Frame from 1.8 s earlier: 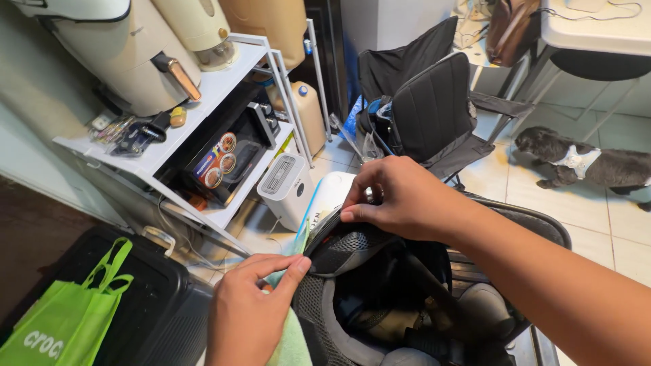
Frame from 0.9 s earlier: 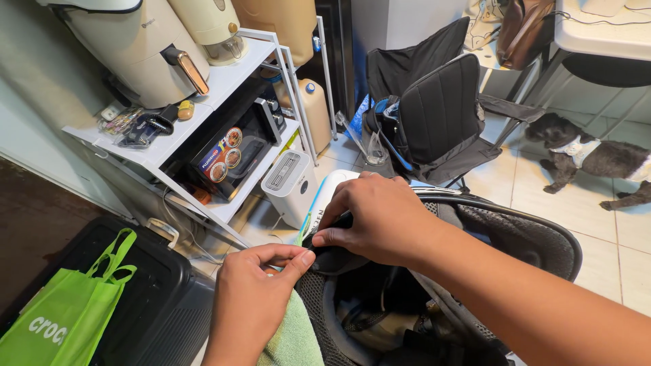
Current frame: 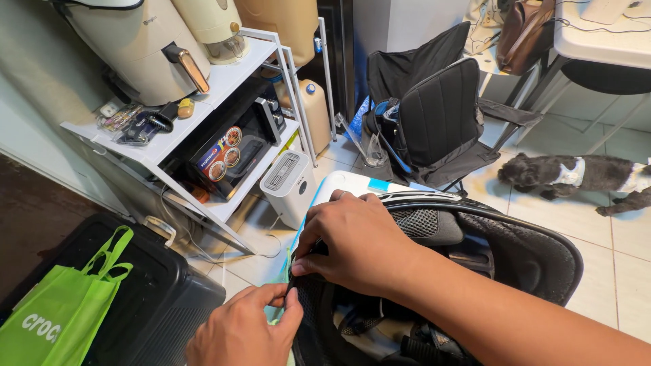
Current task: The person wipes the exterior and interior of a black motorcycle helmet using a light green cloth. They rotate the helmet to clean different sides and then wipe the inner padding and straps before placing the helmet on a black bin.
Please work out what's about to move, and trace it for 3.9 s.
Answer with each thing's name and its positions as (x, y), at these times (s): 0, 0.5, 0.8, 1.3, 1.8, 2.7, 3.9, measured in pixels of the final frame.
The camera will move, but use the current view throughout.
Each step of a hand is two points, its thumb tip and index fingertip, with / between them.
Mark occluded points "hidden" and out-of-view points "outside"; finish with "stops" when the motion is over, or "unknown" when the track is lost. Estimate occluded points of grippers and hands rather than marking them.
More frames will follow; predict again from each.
black motorcycle helmet: (427, 290) (423, 289) (426, 289) (426, 290) (417, 293) (438, 295) (485, 304)
light green microfiber cloth: (286, 351) (281, 349) (286, 348) (280, 346) (273, 345) (308, 323) (364, 306)
left hand: (292, 298)/(284, 299) (289, 291)/(278, 285) (294, 275)/(284, 282) (290, 270)/(282, 273) (296, 271)/(290, 272) (339, 234)/(328, 227) (403, 219)/(393, 211)
right hand: (295, 278)/(303, 260) (291, 279)/(300, 262) (296, 272)/(302, 255) (301, 265)/(301, 251) (323, 235)/(325, 221) (361, 218)/(366, 213) (476, 207)/(477, 194)

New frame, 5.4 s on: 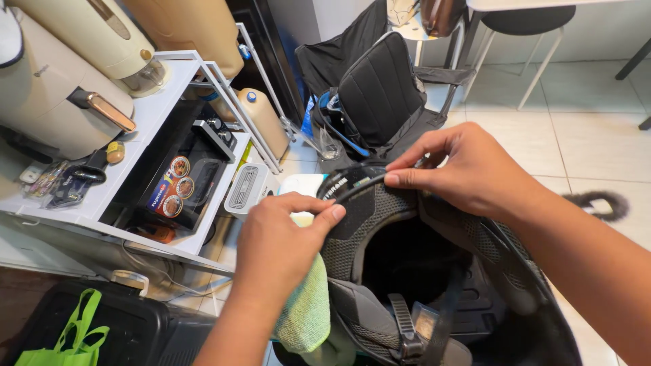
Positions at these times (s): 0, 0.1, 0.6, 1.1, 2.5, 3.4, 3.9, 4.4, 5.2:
black motorcycle helmet: (437, 274) (444, 278) (504, 303) (525, 289) (394, 270) (366, 294) (366, 291) (363, 285) (368, 284)
light green microfiber cloth: (305, 305) (312, 308) (329, 322) (363, 330) (229, 300) (233, 334) (234, 334) (235, 355) (233, 327)
left hand: (340, 211)/(327, 203) (344, 221)/(329, 217) (422, 275)/(415, 278) (479, 315)/(446, 269) (257, 174)/(244, 166) (232, 219)/(229, 213) (237, 227)/(226, 219) (233, 241)/(226, 230) (233, 214)/(229, 207)
right hand: (392, 178)/(397, 174) (394, 190)/(395, 183) (477, 267)/(461, 261) (480, 295)/(482, 254) (441, 208)/(442, 151) (289, 173)/(290, 164) (291, 177)/(291, 170) (302, 170)/(299, 162) (281, 173)/(283, 172)

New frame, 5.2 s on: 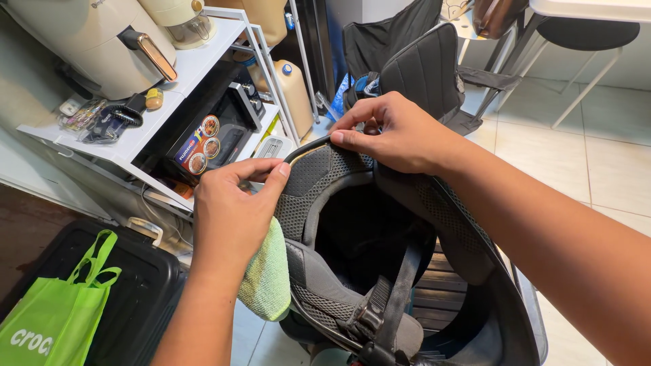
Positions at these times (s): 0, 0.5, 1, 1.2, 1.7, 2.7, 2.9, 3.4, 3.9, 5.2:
black motorcycle helmet: (402, 259) (401, 258) (395, 253) (394, 252) (395, 256) (389, 257) (391, 258) (387, 263) (394, 266) (393, 268)
light green microfiber cloth: (267, 272) (265, 272) (268, 270) (266, 267) (250, 265) (260, 266) (263, 271) (231, 273) (265, 233) (266, 230)
left hand: (285, 166)/(280, 161) (289, 169)/(278, 164) (280, 168)/(272, 166) (280, 165)/(274, 164) (278, 172)/(278, 170) (280, 163)/(268, 167) (282, 162)/(272, 166) (281, 182)/(278, 180) (331, 160)/(324, 148) (339, 160)/(334, 153)
right hand: (335, 138)/(334, 139) (338, 144)/(333, 142) (328, 137)/(328, 137) (326, 137)/(327, 137) (319, 141)/(324, 143) (337, 148)/(336, 141) (343, 146)/(341, 141) (346, 157)/(339, 152) (352, 156)/(348, 150) (375, 168)/(377, 167)

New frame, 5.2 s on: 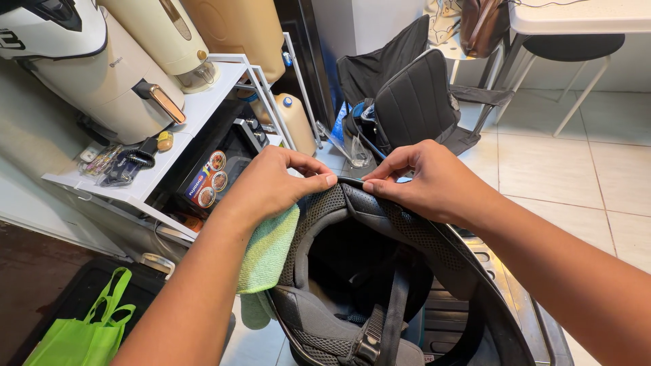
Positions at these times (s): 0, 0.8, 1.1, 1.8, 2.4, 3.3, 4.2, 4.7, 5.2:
black motorcycle helmet: (392, 283) (391, 282) (389, 282) (390, 280) (390, 278) (386, 277) (388, 283) (396, 290) (402, 293)
light green microfiber cloth: (267, 254) (279, 245) (281, 248) (289, 244) (286, 246) (277, 243) (284, 244) (280, 231) (270, 213)
left hand: (332, 182)/(328, 176) (339, 182)/(322, 182) (346, 181)/(340, 175) (367, 184)/(359, 176) (363, 187)/(357, 179) (358, 185)/(350, 180) (366, 193)/(349, 185) (397, 214)/(387, 197) (406, 204)/(401, 204)
right hand: (367, 188)/(369, 186) (363, 189)/(361, 180) (370, 188)/(366, 176) (402, 202)/(395, 186) (400, 202)/(393, 189) (389, 196)/(387, 191) (432, 235)/(435, 232) stops

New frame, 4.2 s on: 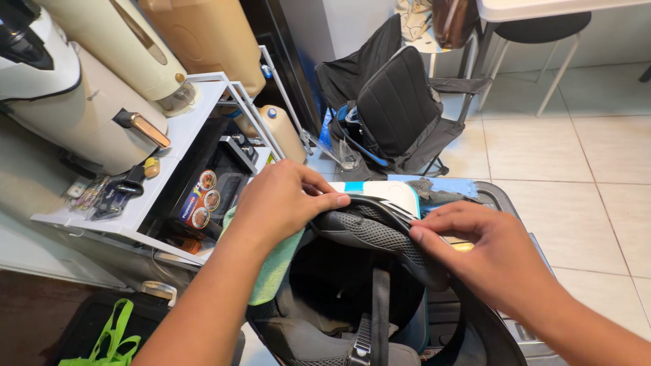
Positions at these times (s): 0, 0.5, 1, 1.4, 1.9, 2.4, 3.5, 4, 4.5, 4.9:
black motorcycle helmet: (378, 290) (386, 296) (393, 298) (386, 294) (363, 298) (309, 336) outside outside outside outside
light green microfiber cloth: (270, 264) (263, 253) (250, 237) (257, 272) outside outside outside outside outside outside
left hand: (346, 203)/(329, 196) (378, 221)/(367, 204) (386, 209)/(382, 210) (305, 174)/(289, 165) (245, 298)/(255, 305) outside/(207, 336) outside outside outside outside
right hand: (415, 237)/(419, 233) (417, 239)/(417, 234) (416, 237)/(419, 232) (407, 237)/(412, 206) (422, 215)/(395, 218) (371, 230)/(355, 250) outside outside outside outside

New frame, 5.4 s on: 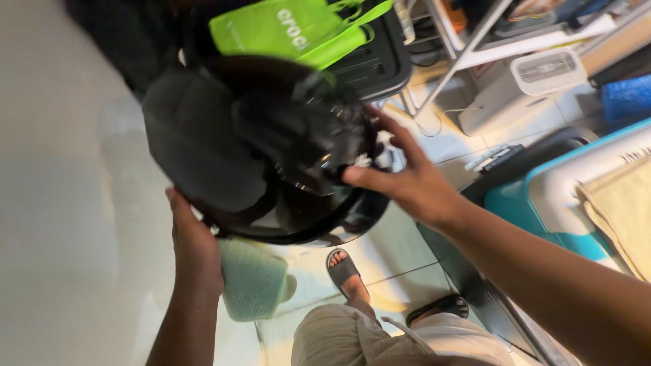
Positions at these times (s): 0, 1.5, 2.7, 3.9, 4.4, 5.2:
black motorcycle helmet: (270, 153) outside hidden hidden hidden hidden
light green microfiber cloth: (252, 280) (546, 196) (293, 219) (310, 181) (296, 191) (270, 210)
left hand: (170, 191)/(193, 180) (534, 64)/(556, 63) (249, 272)/(255, 255) (222, 241)/(237, 231) (214, 245)/(226, 232) (215, 246)/(220, 231)
right hand: (350, 176)/(372, 109) (562, 216)/(643, 142) (255, 244)/(245, 212) (288, 155)/(288, 147) unknown

